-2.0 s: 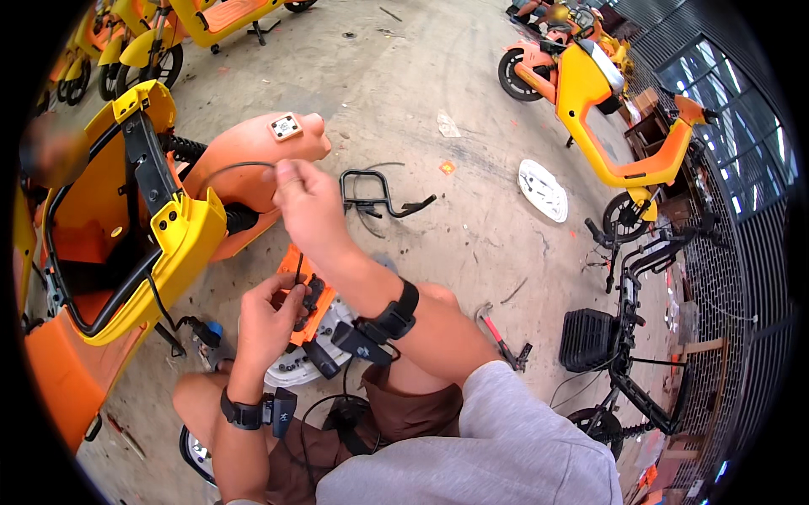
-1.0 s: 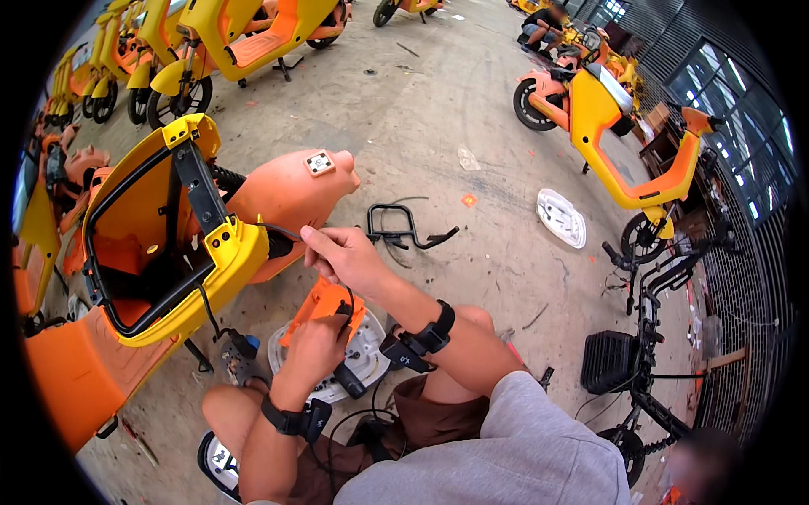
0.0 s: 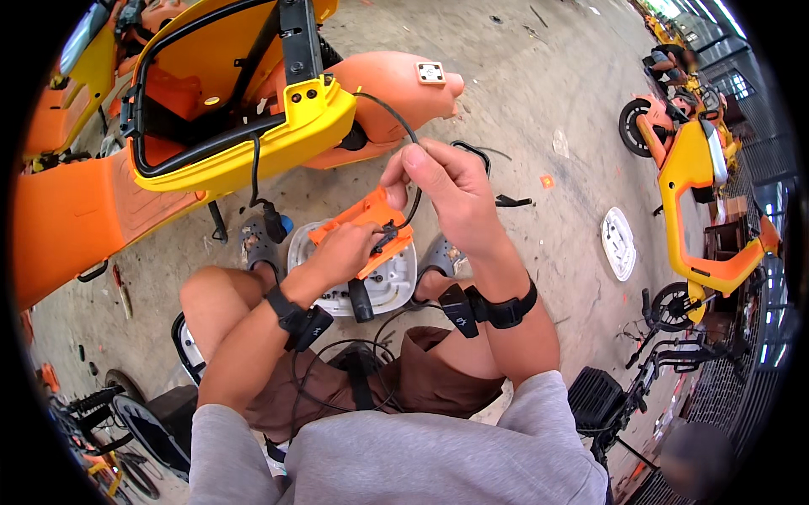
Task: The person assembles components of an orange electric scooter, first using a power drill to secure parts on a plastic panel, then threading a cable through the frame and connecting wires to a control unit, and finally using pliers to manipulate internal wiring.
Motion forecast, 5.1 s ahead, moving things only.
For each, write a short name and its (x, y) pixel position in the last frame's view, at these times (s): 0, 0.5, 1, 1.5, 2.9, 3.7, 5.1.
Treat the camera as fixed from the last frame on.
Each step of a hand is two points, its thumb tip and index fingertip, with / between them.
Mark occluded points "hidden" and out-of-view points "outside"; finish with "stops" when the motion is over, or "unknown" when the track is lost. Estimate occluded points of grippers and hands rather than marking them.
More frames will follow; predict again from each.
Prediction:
orange plastic panel with black lock: (368, 231) (386, 261) (365, 269) (394, 238) (359, 232) (350, 219) (343, 250)
black lock cable: (407, 129) (327, 157) (272, 174) (402, 91) (332, 131) (306, 154) (302, 152)
green and yellow pliers: hidden hidden hidden hidden hidden (530, 166) (489, 156)
left hand: (378, 238)/(373, 237) (393, 228)/(398, 224) (373, 226)/(365, 186) (359, 234)/(336, 195) (346, 254)/(334, 203) (339, 247)/(328, 203) (336, 292)/(323, 256)
right hand: (417, 148)/(386, 182) (406, 238)/(408, 222) (375, 240)/(389, 255) (454, 179)/(437, 219) (367, 207)/(383, 226) (341, 266)/(377, 259) (489, 177)/(489, 174)

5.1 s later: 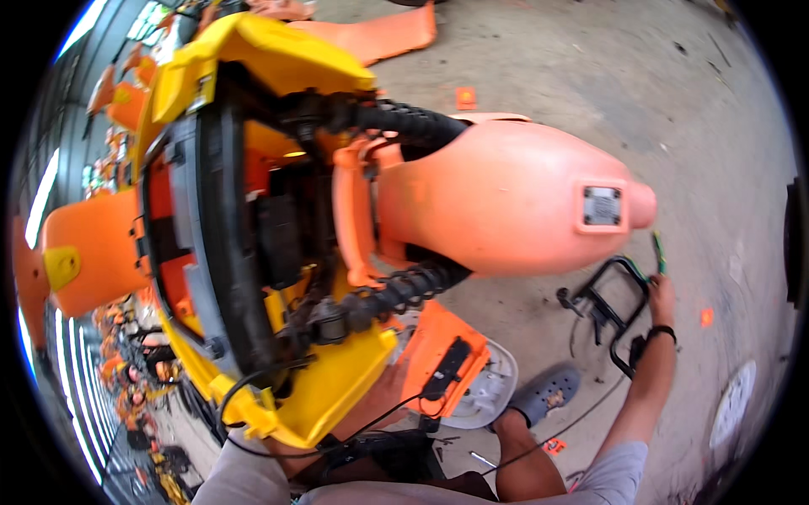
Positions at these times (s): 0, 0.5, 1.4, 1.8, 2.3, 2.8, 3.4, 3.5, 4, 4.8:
green and yellow pliers: (659, 259) (695, 256) outside outside outside outside outside outside outside outside
left hand: (405, 405)/(406, 363) (417, 452)/(429, 431) outside/(379, 486) outside/(344, 480) (345, 497)/(332, 497) (325, 488)/(336, 476) outside unknown
right hand: (650, 285)/(652, 278) (688, 271)/(692, 268) outside outside unknown

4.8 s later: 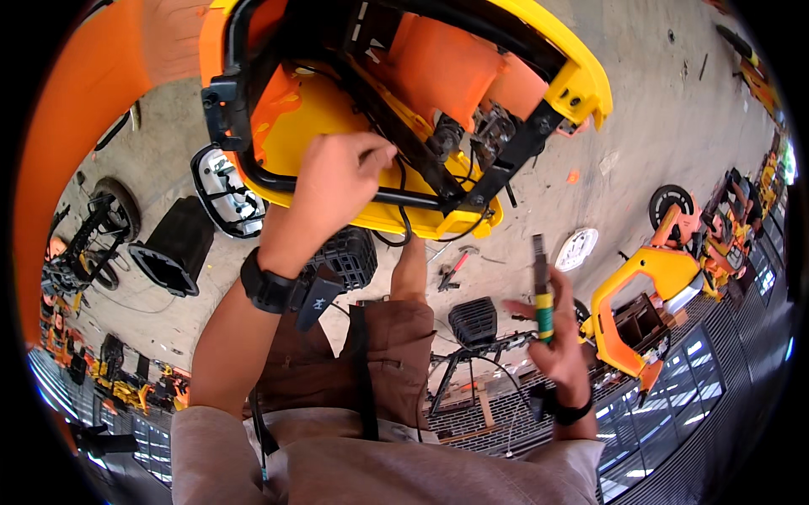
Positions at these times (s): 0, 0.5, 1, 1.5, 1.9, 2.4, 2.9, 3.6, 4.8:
green and yellow pliers: (542, 297) (543, 190) (474, 147) (471, 167) (471, 188) (468, 176) (471, 183) hidden (395, 251)
left hand: (387, 152)/(382, 151) (414, 166)/(406, 161) (410, 160)/(405, 159) (420, 153)/(415, 150) (419, 150)/(414, 146) (420, 152)/(415, 147) (417, 151)/(413, 147) (404, 116)/(398, 111) (381, 282)/(384, 273)
right hand: (537, 347)/(512, 305) (547, 207)/(539, 189) (518, 185)/(486, 139) (517, 201)/(479, 176) (517, 200)/(485, 181) (513, 180)/(482, 165) (485, 188)/(473, 156) (524, 196)/(505, 172) (411, 243)/(408, 246)

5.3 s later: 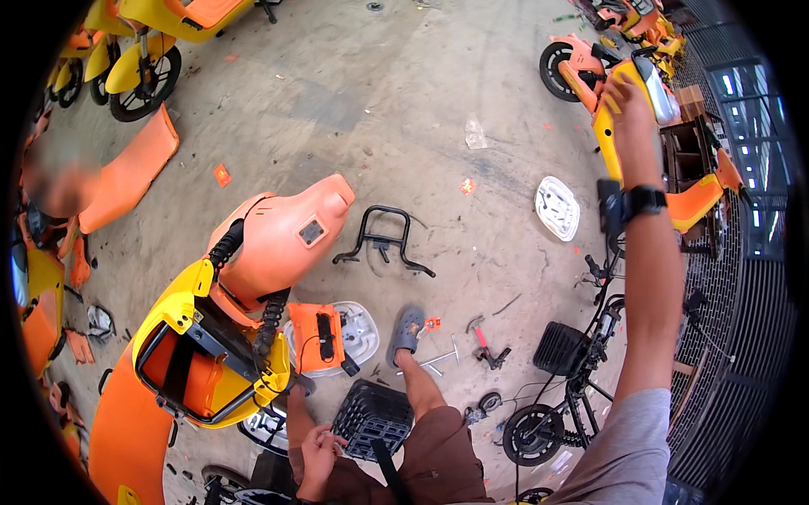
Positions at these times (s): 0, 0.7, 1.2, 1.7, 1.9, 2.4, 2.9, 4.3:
orange plastic panel with black lock: (316, 336) (316, 336) (316, 336) (316, 336) (316, 336) (316, 336) (358, 333) (365, 340)
black lock cable: (298, 366) (298, 366) (298, 366) (298, 366) (298, 366) (361, 403) (344, 474) hidden
left hand: (329, 433)/(329, 426) (329, 418)/(332, 419) (323, 374)/(326, 378) (338, 401)/(340, 401) (319, 390)/(323, 393) (307, 394)/(311, 394) (351, 379)/(339, 361) (318, 390)/(308, 374)
right hand: (618, 88)/(609, 82) (348, 406)/(339, 413) (395, 336)/(380, 337) (406, 356)/(410, 335) (357, 374)/(355, 344) (358, 402)/(347, 398) (349, 504)/(329, 494) (397, 376)/(384, 370)

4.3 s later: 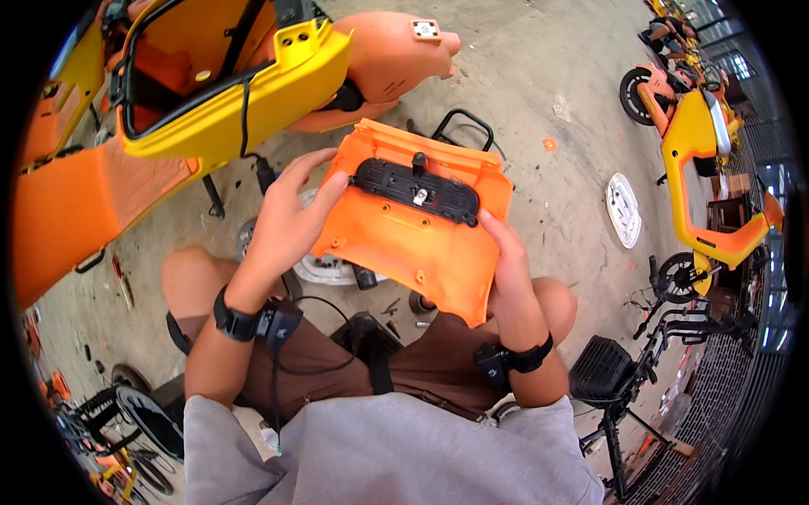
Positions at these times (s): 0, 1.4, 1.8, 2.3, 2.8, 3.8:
orange plastic panel with black lock: (412, 217) (383, 168) (344, 169) (315, 147) (330, 169) (347, 176)
black lock cable: hidden (525, 177) (482, 212) (421, 242) (410, 272) (396, 277)
left hand: (341, 174)/(335, 156) (235, 202)/(284, 152) (337, 256)/(340, 210) (306, 252)/(308, 203) (308, 257)/(316, 196) (308, 260)/(318, 189)
right hand: (481, 214)/(456, 208) (497, 218)/(469, 185) (495, 234)/(491, 185) (451, 229)/(454, 206) (427, 219)/(424, 206) (421, 233)/(421, 223)

